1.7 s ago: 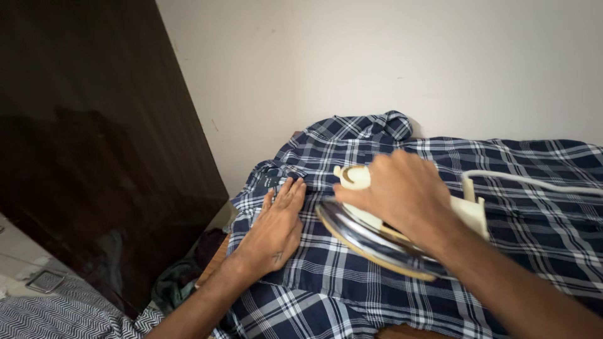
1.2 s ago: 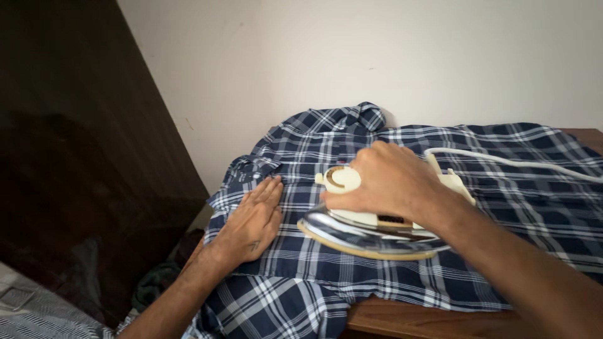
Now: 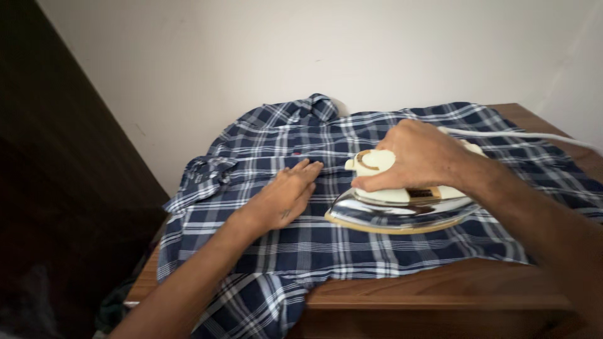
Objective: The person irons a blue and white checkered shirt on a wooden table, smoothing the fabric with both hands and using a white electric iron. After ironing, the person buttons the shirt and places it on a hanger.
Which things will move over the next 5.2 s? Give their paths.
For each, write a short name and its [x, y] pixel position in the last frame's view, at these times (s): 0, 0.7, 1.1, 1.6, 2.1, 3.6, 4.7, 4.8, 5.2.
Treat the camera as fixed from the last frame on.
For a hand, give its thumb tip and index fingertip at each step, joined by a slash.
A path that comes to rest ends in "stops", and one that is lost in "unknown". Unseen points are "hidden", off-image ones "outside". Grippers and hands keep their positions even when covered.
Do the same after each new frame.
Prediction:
white and chrome electric iron: [410, 195] [497, 206] [474, 201] [563, 204] outside [587, 206] outside outside [571, 82]
blue and white checkered shirt: [363, 193] [363, 193] [363, 193] [363, 193] [363, 193] [363, 193] [384, 173] [376, 171] [361, 169]
left hand: [313, 186]/[321, 163] [334, 193]/[320, 166] [365, 174]/[371, 149] [383, 158]/[378, 140] [387, 157]/[379, 139] [373, 133]/[376, 134] [430, 220]/[421, 181] [418, 224]/[413, 185] [400, 211]/[405, 194]
right hand: [359, 189]/[390, 178] [437, 165]/[496, 176] [418, 173]/[478, 177] [502, 147]/[564, 162] [563, 149]/outside [529, 145]/[602, 162] outside outside outside

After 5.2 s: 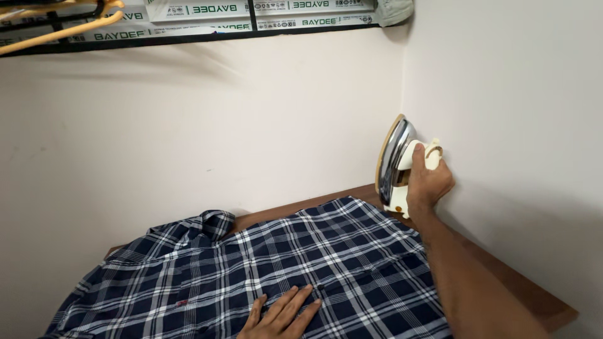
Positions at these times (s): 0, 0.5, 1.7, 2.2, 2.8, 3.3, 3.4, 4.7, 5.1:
white and chrome electric iron: [405, 169] [384, 164] [384, 164] [384, 164] [384, 164] [384, 164] [384, 164] [375, 173] [380, 172]
blue and white checkered shirt: [264, 287] [264, 287] [268, 313] [265, 323] [264, 321] [255, 320] [256, 316] [254, 302] [254, 302]
left hand: [315, 328]/[317, 302] outside/[313, 307] [212, 270]/[205, 250] [179, 268]/[209, 245] [193, 256]/[197, 239] [170, 291]/[143, 270] [167, 287]/[145, 266] [265, 294]/[260, 272] [269, 294]/[263, 274]
right hand: [419, 147]/[425, 154] [397, 167]/[420, 170] [343, 221]/[339, 211] [362, 229]/[361, 229] [373, 207]/[379, 201] [297, 238]/[313, 218] [300, 235]/[315, 215] [420, 162]/[389, 172] [412, 153]/[392, 164]

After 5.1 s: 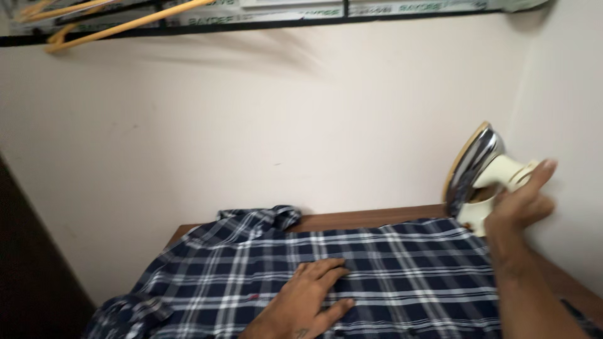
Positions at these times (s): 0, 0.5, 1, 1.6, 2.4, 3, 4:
white and chrome electric iron: [485, 181] [361, 214] [267, 287] [208, 274] [198, 273] [194, 276] [243, 281]
blue and white checkered shirt: [330, 292] [330, 292] [312, 310] [284, 314] [273, 324] [279, 321] [280, 334]
left hand: [352, 302]/[343, 276] [238, 262]/[245, 266] [158, 267]/[147, 269] [134, 264]/[139, 269] [130, 264]/[131, 268] [134, 259]/[133, 265] [132, 254]/[129, 258]
right hand: [549, 164]/[512, 174] [326, 164]/[352, 186] [210, 260]/[261, 272] [135, 247]/[186, 260] [125, 259]/[177, 257] [112, 275]/[172, 262] [178, 274]/[226, 266]

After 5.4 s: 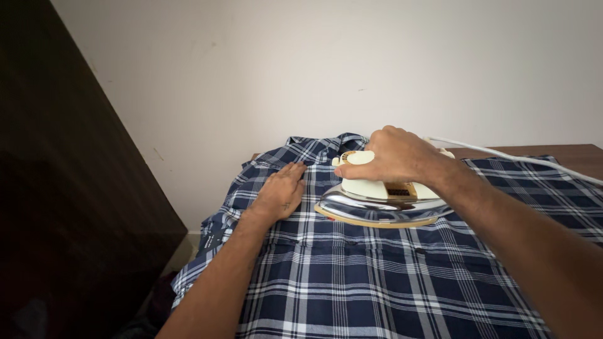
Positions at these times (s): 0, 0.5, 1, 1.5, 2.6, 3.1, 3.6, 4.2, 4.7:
white and chrome electric iron: [388, 190] [446, 202] [449, 175] [486, 178] [602, 189] outside outside outside outside
left hand: [301, 183]/[302, 166] [305, 182]/[300, 166] [328, 185]/[329, 173] [341, 191]/[329, 168] [371, 199]/[372, 176] [415, 200]/[394, 175] [406, 192]/[397, 175] [379, 158]/[382, 161] [394, 181]/[385, 173]
right hand: [342, 175]/[382, 174] [369, 185]/[399, 184] [375, 158]/[418, 164] [400, 145]/[438, 154] [467, 148]/[508, 168] [523, 139]/[567, 158] [518, 176]/[550, 176] [459, 152]/[500, 166] [447, 154]/[486, 169]

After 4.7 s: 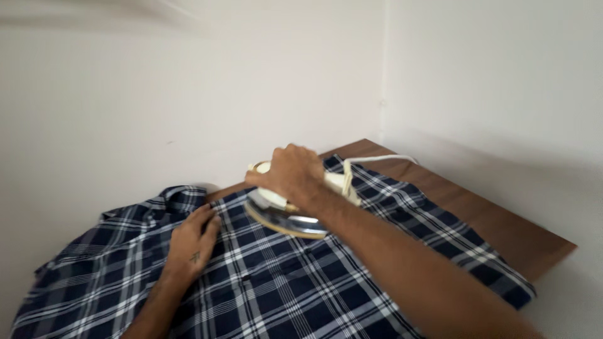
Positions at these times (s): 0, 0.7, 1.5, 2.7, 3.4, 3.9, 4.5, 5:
white and chrome electric iron: [297, 202] [397, 148] [390, 112] hidden hidden hidden hidden hidden
blue and white checkered shirt: [250, 268] [250, 268] [250, 268] [224, 295] [177, 287] [155, 277] [126, 290] [146, 271]
left hand: [214, 218]/[211, 211] [220, 224]/[207, 208] [222, 224]/[211, 214] outside/[107, 309] outside/[116, 307] outside outside outside/[7, 293]
right hand: [248, 179]/[284, 182] [375, 104]/[398, 131] [384, 133]/[378, 139] [306, 248]/[315, 212] outside/[162, 325] [238, 253]/[211, 247] [224, 243]/[221, 225] [216, 255]/[213, 228]

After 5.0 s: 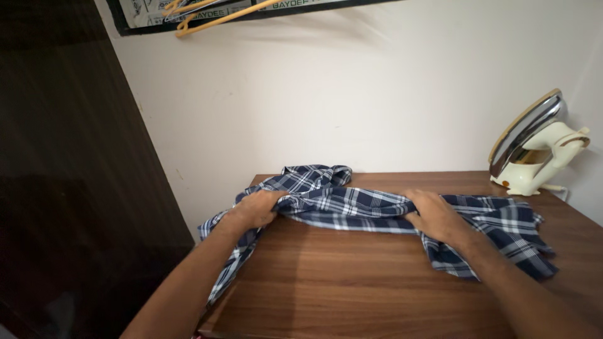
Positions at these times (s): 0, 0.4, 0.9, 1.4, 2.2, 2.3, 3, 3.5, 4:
blue and white checkered shirt: [353, 209] [333, 284] [347, 233] [338, 262] [337, 284] [348, 283] [367, 273] [370, 271] [373, 279]
left hand: [271, 216]/[285, 191] [232, 232]/[226, 237] [305, 224]/[297, 196] [265, 254]/[278, 228] [206, 262]/[208, 251] [230, 260]/[227, 247] [263, 192]/[272, 177] [272, 157]/[271, 167] [256, 266]/[232, 257]
right hand: [402, 218]/[401, 198] [417, 273]/[397, 274] [419, 217]/[421, 199] [416, 236]/[416, 230] [452, 234]/[449, 245] [486, 234]/[484, 238] [426, 213]/[435, 208] [399, 245]/[412, 227] [405, 244]/[418, 224]

